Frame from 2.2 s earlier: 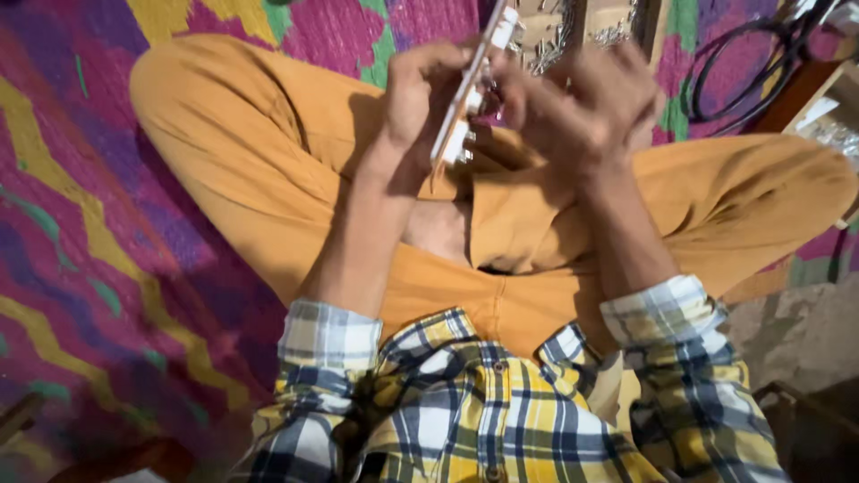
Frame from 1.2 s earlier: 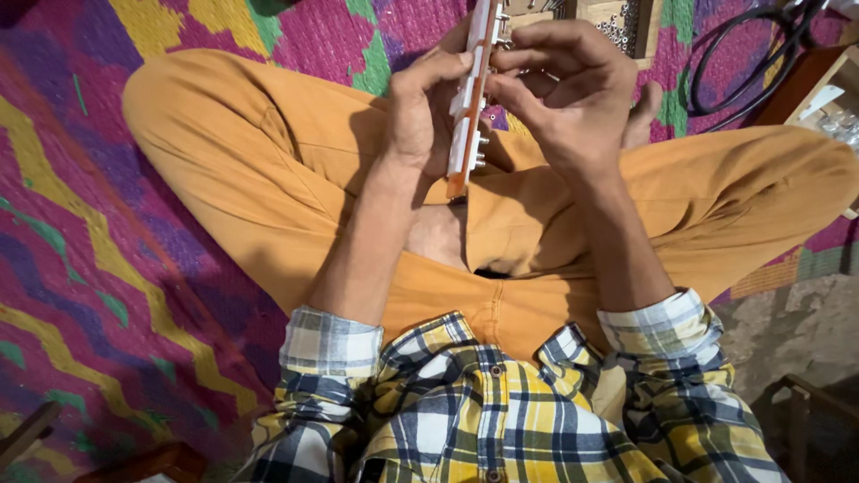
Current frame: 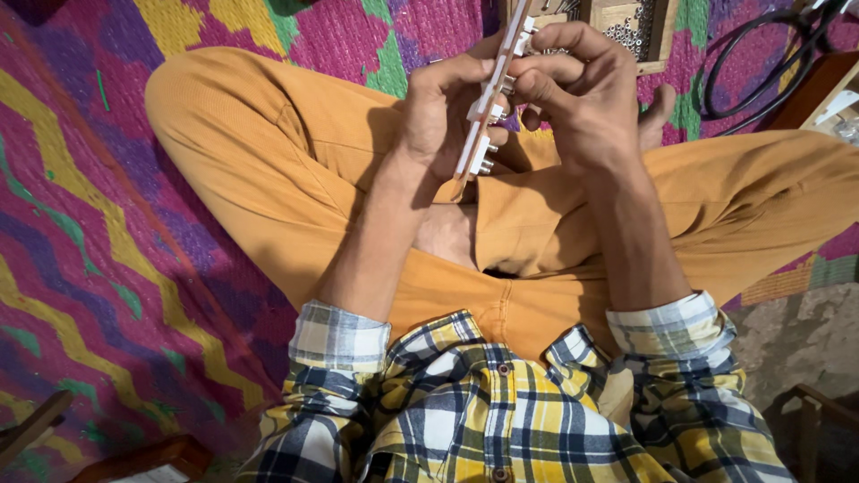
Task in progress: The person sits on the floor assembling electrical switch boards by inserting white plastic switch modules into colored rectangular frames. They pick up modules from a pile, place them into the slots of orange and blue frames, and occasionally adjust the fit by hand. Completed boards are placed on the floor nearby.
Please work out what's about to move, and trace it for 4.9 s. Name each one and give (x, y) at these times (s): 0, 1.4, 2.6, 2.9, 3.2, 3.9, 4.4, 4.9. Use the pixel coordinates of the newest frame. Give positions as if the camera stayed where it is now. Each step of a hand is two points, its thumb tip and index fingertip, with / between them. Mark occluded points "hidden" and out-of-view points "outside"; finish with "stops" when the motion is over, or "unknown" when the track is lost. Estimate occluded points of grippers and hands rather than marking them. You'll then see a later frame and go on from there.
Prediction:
orange switch plate with white modules: (494, 78) (499, 90) (498, 92) (497, 94) (488, 94) (498, 81) (501, 99) (507, 73)
left hand: (481, 61)/(522, 33) (493, 78)/outside (490, 70)/(519, 7) (489, 74)/(510, 13) (480, 68)/(515, 11) (487, 67)/(524, 54) (490, 76)/(522, 14) (507, 55)/(517, 3)
right hand: (521, 71)/(533, 45) (520, 98)/(533, 86) (534, 81)/(560, 57) (525, 80)/(545, 60) (514, 96)/(524, 72) (546, 67)/(547, 57) (523, 90)/(533, 72) (546, 65)/(552, 36)

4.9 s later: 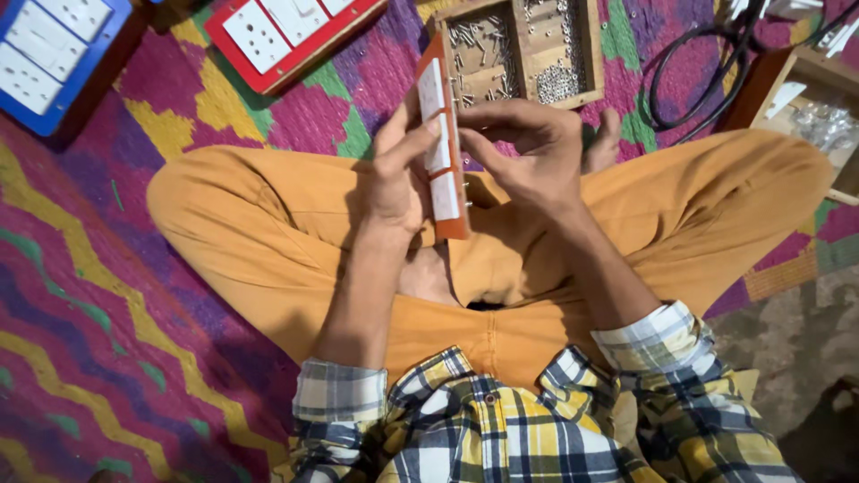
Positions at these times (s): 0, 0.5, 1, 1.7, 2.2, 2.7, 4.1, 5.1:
orange switch plate with white modules: (442, 140) (452, 126) (440, 123) (472, 106) (463, 165) (446, 216) (430, 217) (431, 218)
left hand: (433, 128)/(438, 80) (440, 125)/(425, 86) (447, 120)/(401, 79) (446, 94)/(445, 69) (441, 125)/(436, 95) (431, 189)/(399, 173) (410, 184)/(382, 177) (416, 191)/(384, 174)
right hand: (466, 131)/(464, 107) (562, 57)/(557, 27) (465, 115)/(465, 95) (467, 185)/(469, 80) (448, 235)/(430, 122) (470, 240)/(439, 168) (463, 223)/(438, 187) (462, 225)/(437, 188)

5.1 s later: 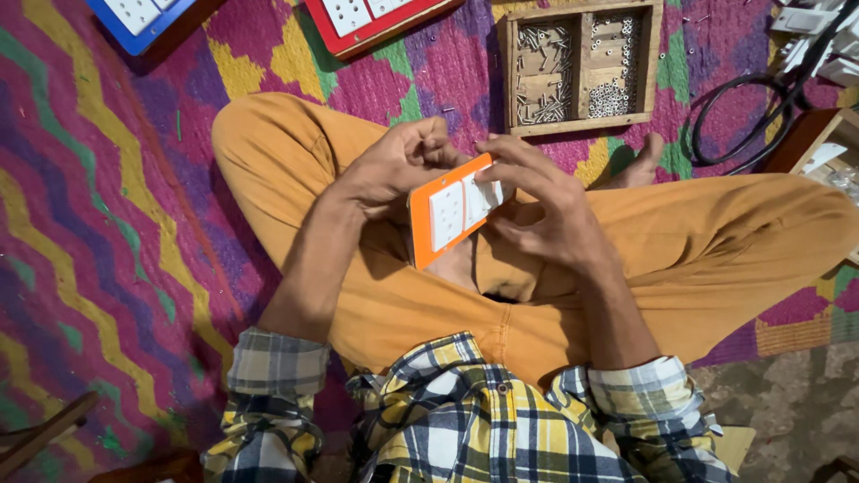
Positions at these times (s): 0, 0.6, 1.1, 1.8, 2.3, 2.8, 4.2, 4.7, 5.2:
orange switch plate with white modules: (464, 205) (463, 205) (461, 201) (475, 206) (473, 190) (463, 193) (475, 183) stops
left hand: (457, 175)/(429, 151) (455, 170)/(437, 155) (452, 172)/(426, 156) (459, 208)/(424, 209) (460, 190)/(422, 177) (450, 178)/(425, 153) (456, 178)/(433, 167) (457, 190)/(434, 172) (456, 191)/(435, 171)
right hand: (493, 221)/(481, 175) (495, 219)/(482, 175) (489, 215)/(478, 171) (490, 224)/(482, 209) (493, 189)/(485, 175) (477, 183)/(482, 165) (493, 184)/(498, 163) (490, 191)/(499, 166) (490, 195)/(495, 171)

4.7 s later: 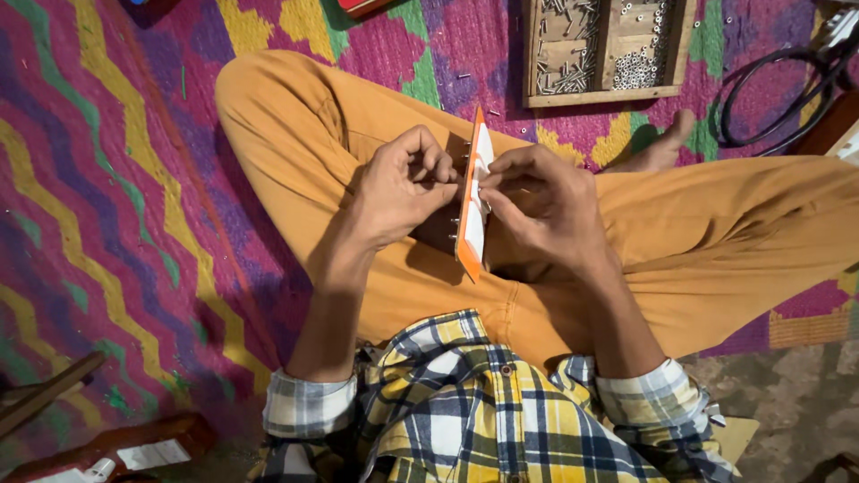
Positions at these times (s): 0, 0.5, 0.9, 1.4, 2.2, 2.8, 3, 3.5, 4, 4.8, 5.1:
left hand: (456, 193)/(432, 173) (456, 194)/(433, 173) (454, 195)/(432, 173) (455, 195)/(436, 175) (469, 200)/(453, 165) (463, 201)/(452, 171) (461, 201)/(450, 169) (459, 202)/(451, 171) (469, 209)/(466, 169) (469, 217)/(472, 170) (457, 202)/(464, 166)
right hand: (490, 196)/(501, 171) (490, 200)/(496, 176) (485, 202)/(493, 173) (488, 194)/(493, 171) (488, 189)/(497, 167) (481, 194)/(489, 181) (488, 189)/(494, 166) (476, 196)/(483, 182) (472, 199)/(479, 183) (473, 195)/(478, 179) (590, 175)/(611, 149)

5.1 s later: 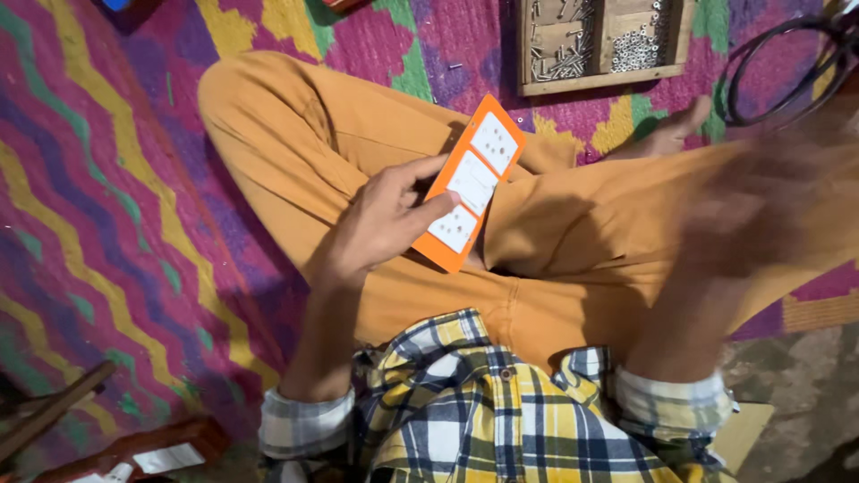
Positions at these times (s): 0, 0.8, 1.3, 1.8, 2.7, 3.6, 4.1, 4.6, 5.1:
orange switch plate with white modules: (471, 182) (491, 43) (518, 35) (519, 50) (488, 85) (433, 89) (440, 62) (500, 41) (517, 37)
left hand: (458, 191)/(465, 153) (452, 75)/(459, 28) (473, 80)/(480, 36) (476, 78)/(491, 47) (464, 73)/(505, 62) (420, 126)/(454, 128) (439, 65)/(489, 68) (469, 32)/(483, 19) (484, 49)/(490, 12)
right hand: (598, 159)/(622, 130) (568, 46)/(571, 40) (501, 71)/(513, 53) (495, 105)/(494, 73) (567, 82)/(562, 79) (488, 115)/(501, 94) (499, 97)/(511, 58) (589, 21)/(594, 17) (555, 34)/(582, 12)

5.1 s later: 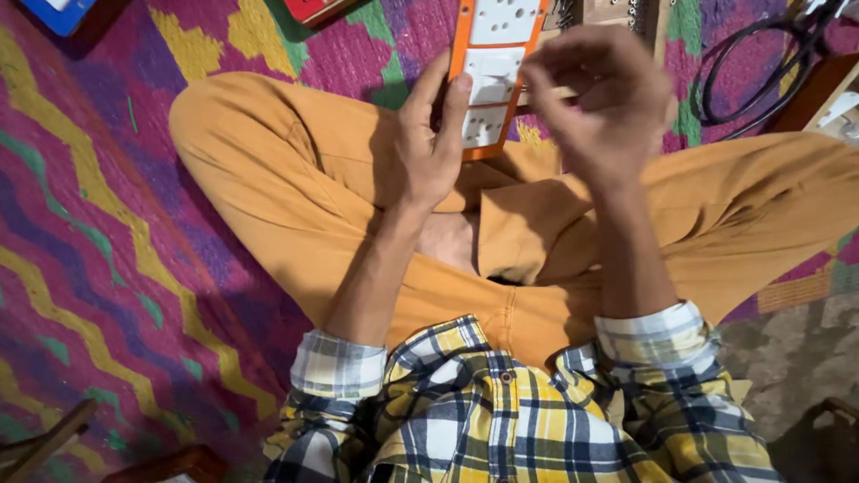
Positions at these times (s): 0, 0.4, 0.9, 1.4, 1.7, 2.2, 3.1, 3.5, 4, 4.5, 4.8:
orange switch plate with white modules: (493, 70) (512, 61) (513, 46) (474, 48) (470, 33) outside (469, 81) (479, 100) (485, 93) (458, 112) (453, 105)
left hand: (462, 86)/(462, 47) (477, 94)/(472, 57) (490, 76)/(489, 39) (453, 56)/(458, 26) (449, 39)/(451, 10) outside (441, 74)/(447, 30) (475, 66)/(512, 54) (480, 57)/(520, 69) (485, 73)/(523, 80) (469, 82)/(500, 79)
right hand: (532, 71)/(556, 48) (506, 72)/(559, 49) (517, 71)/(536, 55) (494, 82)/(510, 63) (490, 94)/(505, 71) (456, 43)/(465, 6) (615, 18)/(624, 5) (527, 88)/(534, 69) (536, 72)/(536, 56) (495, 114)/(496, 87) (498, 107)/(489, 83)

